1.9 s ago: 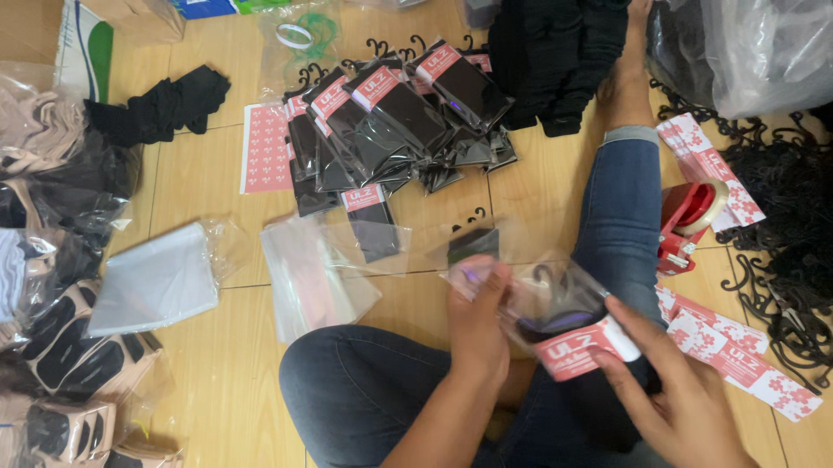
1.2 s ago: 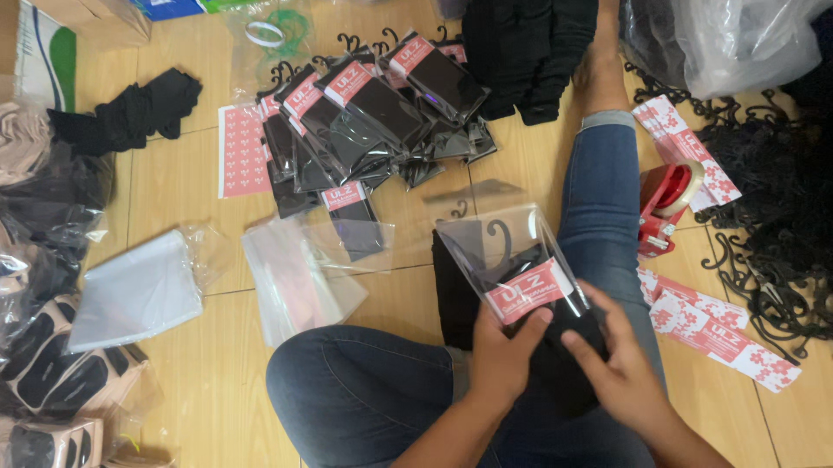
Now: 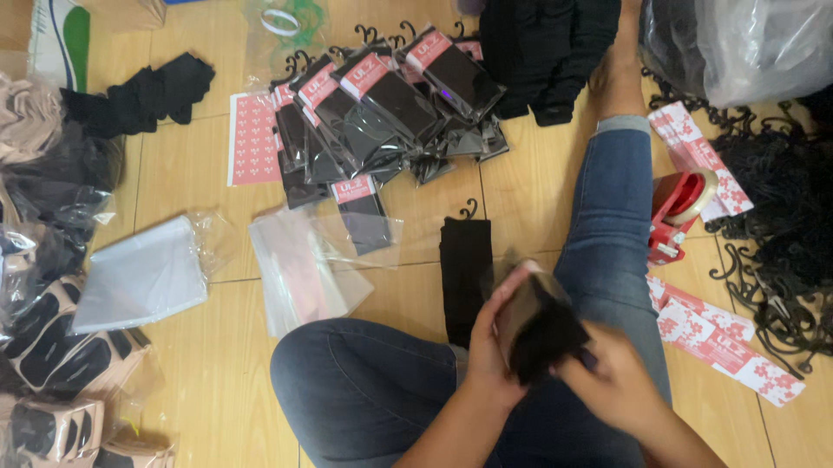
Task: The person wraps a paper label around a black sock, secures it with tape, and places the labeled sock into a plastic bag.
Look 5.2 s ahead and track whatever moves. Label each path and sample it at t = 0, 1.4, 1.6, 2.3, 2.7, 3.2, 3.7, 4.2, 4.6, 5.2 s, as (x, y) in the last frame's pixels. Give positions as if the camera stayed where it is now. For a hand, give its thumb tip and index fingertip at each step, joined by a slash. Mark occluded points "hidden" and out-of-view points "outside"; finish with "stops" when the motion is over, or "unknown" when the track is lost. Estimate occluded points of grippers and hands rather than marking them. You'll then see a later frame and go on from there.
black sock with pink label and hook: (539, 328) (656, 272) (563, 340) (622, 384) (595, 365) (579, 353) (569, 334) (438, 96) stops
clear plastic bag: (531, 312) (656, 272) (563, 336) (622, 368) (591, 360) (577, 351) (566, 331) (438, 96) stops
left hand: (502, 291)/(528, 268) (532, 329)/(539, 327) (524, 285)/(535, 286) (577, 313)/(600, 333) (559, 331)/(583, 310) (533, 323)/(549, 281) (539, 317)/(557, 254) (390, 233)/(372, 229) (360, 258)/(359, 259) (458, 291)/(424, 250)
right hand: (553, 356)/(558, 365) outside/(791, 222) (580, 453)/(582, 438) (660, 308)/(657, 322) (654, 271)/(632, 271) (657, 259)/(644, 270) (566, 314)/(569, 243) (548, 279)/(541, 249) (477, 232)/(489, 216) (479, 288)/(479, 264)

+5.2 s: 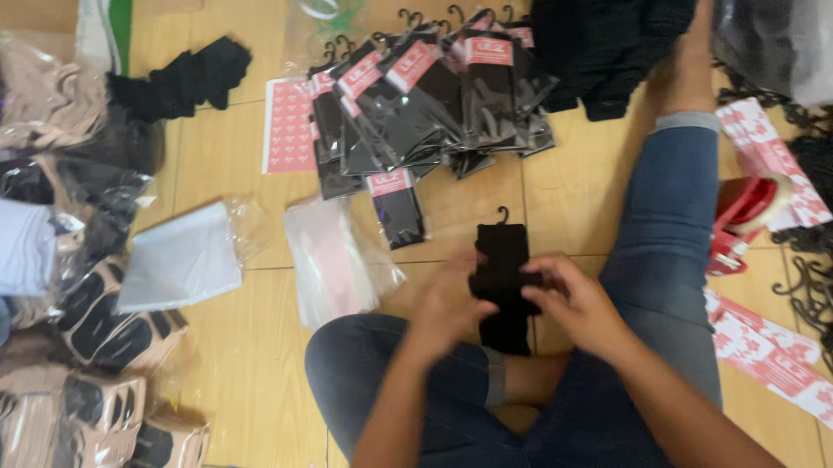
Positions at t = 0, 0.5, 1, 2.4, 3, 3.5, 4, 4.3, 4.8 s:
black sock with hook: (504, 286) (626, 386) (623, 384) (660, 389) (653, 395) (662, 376) (640, 352) (657, 362) (705, 350)
pink floral paper label: (778, 368) (778, 368) (772, 367) (664, 350) (667, 366) (680, 369) (657, 365) (661, 371) (700, 308)
left hand: (508, 299)/(471, 252) (643, 326)/(630, 307) (648, 352)/(634, 325) (636, 330)/(645, 303) (649, 363)/(647, 336) (673, 390)/(672, 383) (641, 363)/(673, 379) (636, 390)/(623, 307) (325, 283)/(316, 283)
right hand: (527, 294)/(527, 269) (717, 387)/(703, 398) (796, 376)/(803, 378) (688, 360)/(728, 315) (695, 377)/(724, 329) (722, 275)/(719, 277) (670, 360)/(645, 284) (687, 374)/(690, 336) (720, 313)/(719, 311)

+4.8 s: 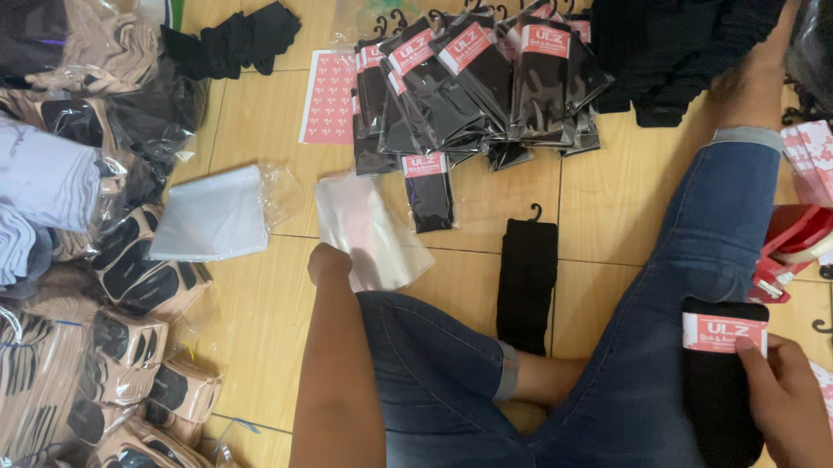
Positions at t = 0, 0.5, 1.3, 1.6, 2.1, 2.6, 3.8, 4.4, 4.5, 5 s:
black sock with hook: (724, 377) (721, 381) (662, 332) (657, 341) (666, 410) (614, 353) (600, 343) (570, 306) (577, 310) (569, 334)
pink floral paper label: (725, 333) (720, 331) (660, 299) (654, 312) (657, 388) (612, 330) (600, 316) (545, 255) (548, 260) (529, 256)
clear plastic bag: (371, 234) (375, 234) (403, 271) (468, 278) (512, 244) (556, 244) (597, 257) (552, 269) (549, 261) (569, 334)
left hand: (344, 260)/(335, 260) (373, 245)/(351, 248) (412, 268)/(411, 262) (467, 279)/(455, 254) (502, 220)/(490, 225) (569, 264)/(557, 263) (610, 320)/(584, 280) (570, 300)/(561, 279) (569, 304)/(568, 286) (533, 271)/(548, 272)
right hand: (746, 341)/(745, 339) (744, 336)/(743, 337) (688, 309)/(709, 262) (684, 322)/(700, 270) (682, 402)/(688, 337) (635, 341)/(660, 289) (609, 345)/(646, 299) (633, 350)/(624, 311) (626, 358)/(627, 338) (605, 413)/(616, 426)

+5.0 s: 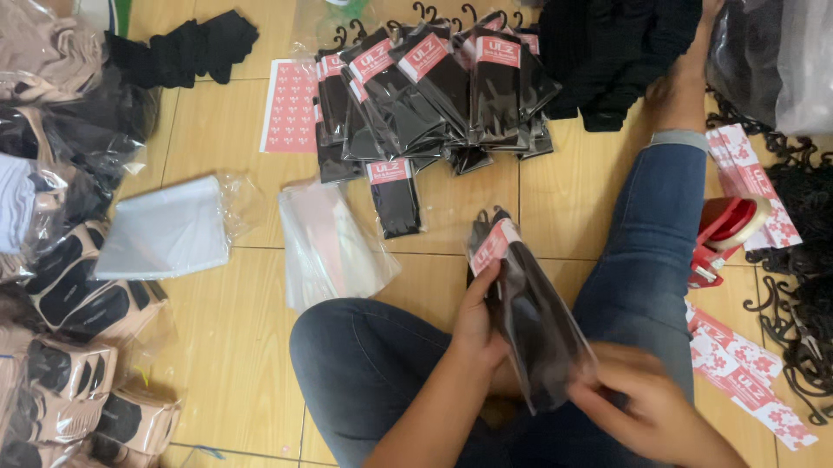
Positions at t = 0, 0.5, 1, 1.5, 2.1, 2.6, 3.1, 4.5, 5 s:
black sock with hook: (534, 319) (575, 353) (684, 264) (617, 361) (635, 385) (599, 372) (611, 358) (457, 72) (457, 72)
pink floral paper label: (493, 247) (572, 315) (676, 265) (611, 414) (653, 418) (638, 401) (641, 391) (465, 33) (465, 33)
clear plastic bag: (534, 319) (575, 353) (684, 264) (622, 343) (634, 377) (597, 370) (608, 353) (457, 72) (457, 72)
black sock with hook: (476, 266) (476, 266) (476, 266) (476, 266) (476, 266) (476, 266) (476, 266) (647, 344) (652, 386)
pink floral paper label: hidden hidden hidden hidden hidden (773, 375) (773, 375) (773, 375) (728, 368)
left hand: (497, 262)/(511, 262) (583, 326)/(573, 299) (537, 317)/(546, 324) (623, 334)/(621, 314) (607, 339)/(631, 356) (564, 339)/(579, 301) (582, 326)/(601, 284) (616, 314)/(610, 270) (617, 355)/(597, 329)
right hand: (571, 388)/(581, 399) (589, 305)/(590, 264) (810, 289)/(793, 253) (676, 305)/(658, 310) (648, 317)/(636, 344) (700, 275)/(694, 273) (604, 322)/(604, 254) (596, 388)/(581, 354) (741, 391)/(763, 381)

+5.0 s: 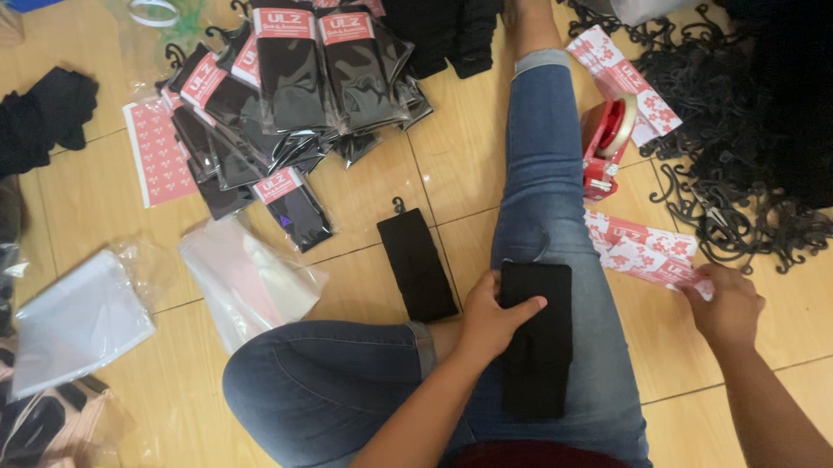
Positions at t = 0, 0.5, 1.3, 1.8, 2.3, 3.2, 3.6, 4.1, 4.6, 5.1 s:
black sock with hook: (536, 341) (538, 339) (539, 339) (551, 339) (550, 333) (519, 317) (502, 315) (613, 285) (600, 282) (522, 303)
pink floral paper label: (661, 269) (704, 281) (537, 298) (533, 306) (538, 297) (501, 314) (502, 326) (614, 283) (578, 239) (491, 293)
clear plastic bag: hidden hidden hidden hidden hidden hidden hidden (239, 283) (265, 270) (300, 264)
left hand: (541, 300)/(521, 280) (546, 311)/(533, 275) (531, 299)/(537, 298) (527, 297)/(538, 266) (508, 310)/(493, 282) (521, 341)/(518, 316) (514, 330)/(525, 322) (413, 271)/(394, 235) (251, 306)/(245, 305) (291, 270)/(274, 261)
right hand: (682, 285)/(699, 269) (701, 257)/(691, 238) (575, 296)/(592, 237) (565, 309)/(599, 255) (563, 307)/(599, 256) (599, 199)/(598, 211) (540, 299)/(502, 254) (628, 250)/(624, 220) (605, 232)/(604, 222) (534, 288)/(517, 234)

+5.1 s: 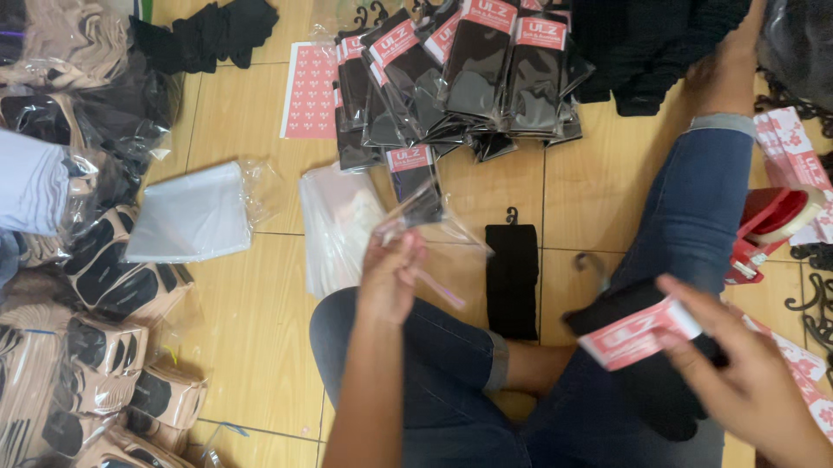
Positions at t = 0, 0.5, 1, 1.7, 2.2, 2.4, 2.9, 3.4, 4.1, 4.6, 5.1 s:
black sock with hook: (644, 354) (638, 351) (625, 349) (609, 339) (588, 299) (574, 291) (567, 319) (615, 367) (696, 314) (645, 369) (660, 383)
pink floral paper label: (638, 333) (628, 330) (631, 324) (609, 327) (583, 263) (559, 252) (534, 256) (602, 329) (682, 302) (631, 423) (662, 429)
clear plastic bag: (427, 237) (530, 255) (601, 269) (619, 284) (585, 231) (566, 242) (575, 325) (636, 377) (750, 318) (674, 356) (701, 370)
left hand: (411, 239)/(395, 225) (512, 250)/(500, 230) (603, 289)/(581, 256) (617, 319)/(593, 281) (605, 317)/(586, 287) (593, 304)/(579, 276) (539, 277)/(555, 279) (628, 336)/(613, 314) (561, 305)/(573, 321) (644, 323)/(647, 300) (626, 305)/(634, 271)
right hand: (666, 344)/(666, 285) (653, 348)/(660, 295) (653, 331)/(679, 291) (609, 346)/(651, 289) (614, 341)/(644, 286) (609, 347)/(601, 303) (608, 402)/(623, 423) (622, 321)/(622, 276) outside/(779, 346) (701, 319)/(679, 311) (710, 319)/(687, 336)

